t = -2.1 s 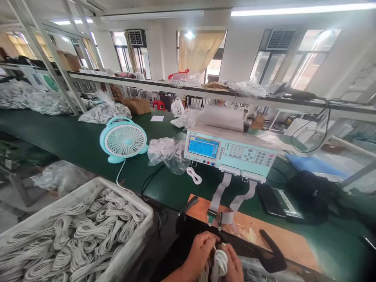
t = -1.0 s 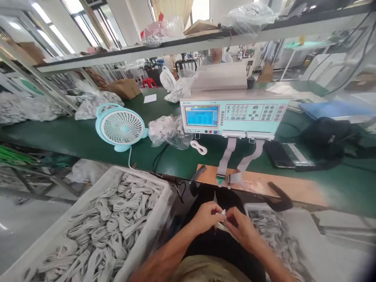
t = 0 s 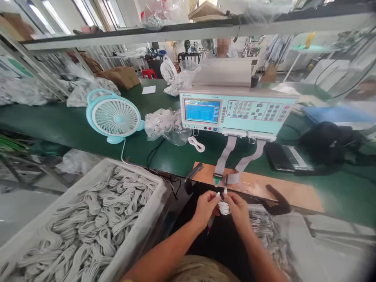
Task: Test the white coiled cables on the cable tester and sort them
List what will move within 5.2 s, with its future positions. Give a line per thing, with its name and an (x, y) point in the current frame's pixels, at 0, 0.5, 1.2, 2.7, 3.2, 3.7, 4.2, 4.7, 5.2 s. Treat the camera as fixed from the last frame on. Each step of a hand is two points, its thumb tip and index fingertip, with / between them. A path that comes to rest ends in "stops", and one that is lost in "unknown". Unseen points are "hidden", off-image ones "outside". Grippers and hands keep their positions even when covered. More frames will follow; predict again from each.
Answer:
white coiled cable: (223, 208) (220, 205) (219, 202) (229, 224) hidden hidden hidden hidden hidden
white coiled cable: hidden hidden hidden hidden hidden hidden (202, 244) (216, 231) (217, 225)
white coiled cable: hidden hidden hidden hidden hidden hidden (192, 225) (196, 232) (199, 226)
left hand: (216, 196)/(215, 198) (213, 193)/(213, 200) (214, 189)/(215, 195) (199, 199)/(208, 201) (112, 203)/(118, 195) unknown
right hand: (220, 194)/(217, 196) (221, 190)/(219, 195) (221, 189)/(216, 191) (225, 202)/(225, 208) unknown

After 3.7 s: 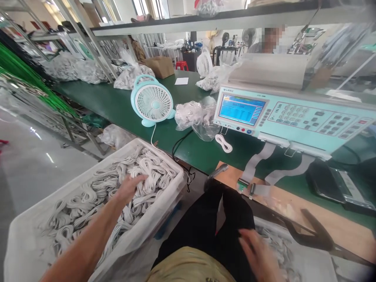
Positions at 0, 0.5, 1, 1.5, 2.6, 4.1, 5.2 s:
white coiled cable: hidden (223, 250) (238, 242) (238, 235) (247, 221) (246, 214) (244, 220)
white coiled cable: hidden (213, 226) (216, 235) (219, 230) (228, 211) (230, 199) (230, 204)
right hand: (240, 240)/(237, 232) (227, 245)/(221, 231) (231, 247)/(232, 238) (232, 239)/(234, 235) (252, 210)/(250, 214) (250, 200)/(244, 200) (246, 204)/(242, 210)

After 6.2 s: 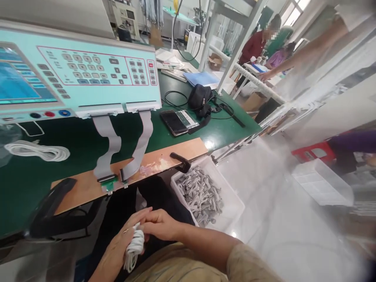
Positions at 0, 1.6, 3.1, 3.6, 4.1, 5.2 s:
white coiled cable: (135, 245) (126, 206) hidden hidden (130, 204) (130, 220)
left hand: (136, 224)/(146, 212) (103, 197)/(115, 204) unknown
right hand: (138, 226)/(139, 233) (118, 190)/(119, 194) unknown

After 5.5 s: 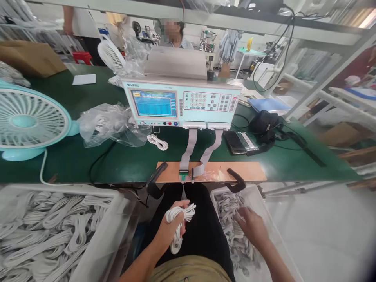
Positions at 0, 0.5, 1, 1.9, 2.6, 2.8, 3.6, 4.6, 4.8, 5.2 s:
white coiled cable: (182, 212) (195, 235) (185, 216) (192, 201) (190, 200) (190, 202) (190, 202) hidden hidden hidden
white coiled cable: (176, 239) (163, 228) (166, 237) (170, 217) (180, 210) (177, 217) (180, 219) (192, 215) (185, 218) (183, 218)
left hand: (182, 211)/(186, 204) (184, 244)/(201, 223) (184, 205)/(182, 207) (182, 188)/(182, 197) (183, 185)/(183, 194) (183, 183)/(182, 193) (182, 182)/(184, 189) (183, 210)/(185, 205) (184, 218)/(185, 211) (183, 220)/(183, 211)
right hand: (231, 215)/(235, 216) (200, 213)/(193, 205) (187, 205)/(186, 209) (188, 184)/(188, 188) (188, 183)/(186, 186) (189, 184)/(187, 187) (187, 184)/(187, 188) (192, 219)/(190, 217) (190, 219)/(188, 214) (188, 219)/(183, 215)

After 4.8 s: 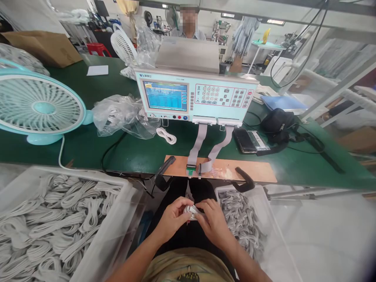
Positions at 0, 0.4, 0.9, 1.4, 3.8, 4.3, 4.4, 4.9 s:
white coiled cable: (191, 212) (189, 213) (192, 219) (196, 221) hidden hidden hidden (191, 191)
left hand: (190, 213)/(191, 206) (189, 214)/(190, 206) (192, 212)/(192, 210) (194, 208)/(194, 211) (67, 228)/(79, 213) (29, 266)/(35, 241) (29, 265)/(35, 244) (37, 225)/(37, 215)
right hand: (196, 214)/(194, 209) (194, 214)/(189, 210) (196, 213)/(193, 212) (196, 203)/(192, 204) unknown

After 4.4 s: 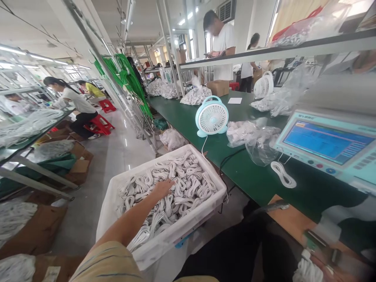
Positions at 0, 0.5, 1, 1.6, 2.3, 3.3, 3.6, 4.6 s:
white coiled cable: hidden (313, 278) outside outside hidden hidden hidden hidden
white coiled cable: hidden (202, 185) (272, 265) outside outside outside outside outside
white coiled cable: hidden (187, 201) (263, 264) outside outside outside outside outside
left hand: (168, 192)/(173, 184) (200, 184)/(198, 177) (317, 257)/(310, 261) (320, 269)/(306, 273) outside outside outside (319, 274)/(310, 270)

